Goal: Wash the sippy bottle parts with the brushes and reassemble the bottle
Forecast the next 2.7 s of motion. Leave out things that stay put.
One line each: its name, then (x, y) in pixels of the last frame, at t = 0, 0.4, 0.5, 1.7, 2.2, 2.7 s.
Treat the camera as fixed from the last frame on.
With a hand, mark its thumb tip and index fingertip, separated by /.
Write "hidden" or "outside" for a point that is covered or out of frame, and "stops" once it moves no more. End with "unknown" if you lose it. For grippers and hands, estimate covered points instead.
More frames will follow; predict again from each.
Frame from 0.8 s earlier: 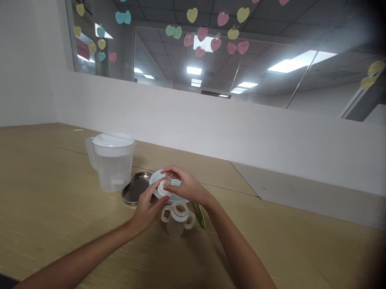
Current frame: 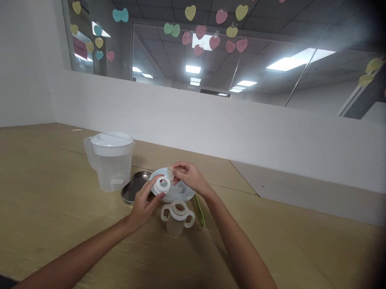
white bottle collar ring: (162, 185) (164, 190) (164, 191) (169, 193) stops
clear silicone nipple: (171, 173) (180, 189) (179, 190) hidden hidden hidden
translucent pitcher with white lid: (112, 161) (112, 161) (112, 161) (112, 162) (130, 145) (145, 145)
left hand: (163, 193)/(162, 177) (165, 194)/(164, 183) (165, 194)/(164, 186) (90, 142)/(100, 151) (119, 123)/(116, 127) (146, 122)/(139, 123)
right hand: (173, 173)/(170, 172) (184, 195)/(181, 191) (183, 195)/(179, 191) unknown

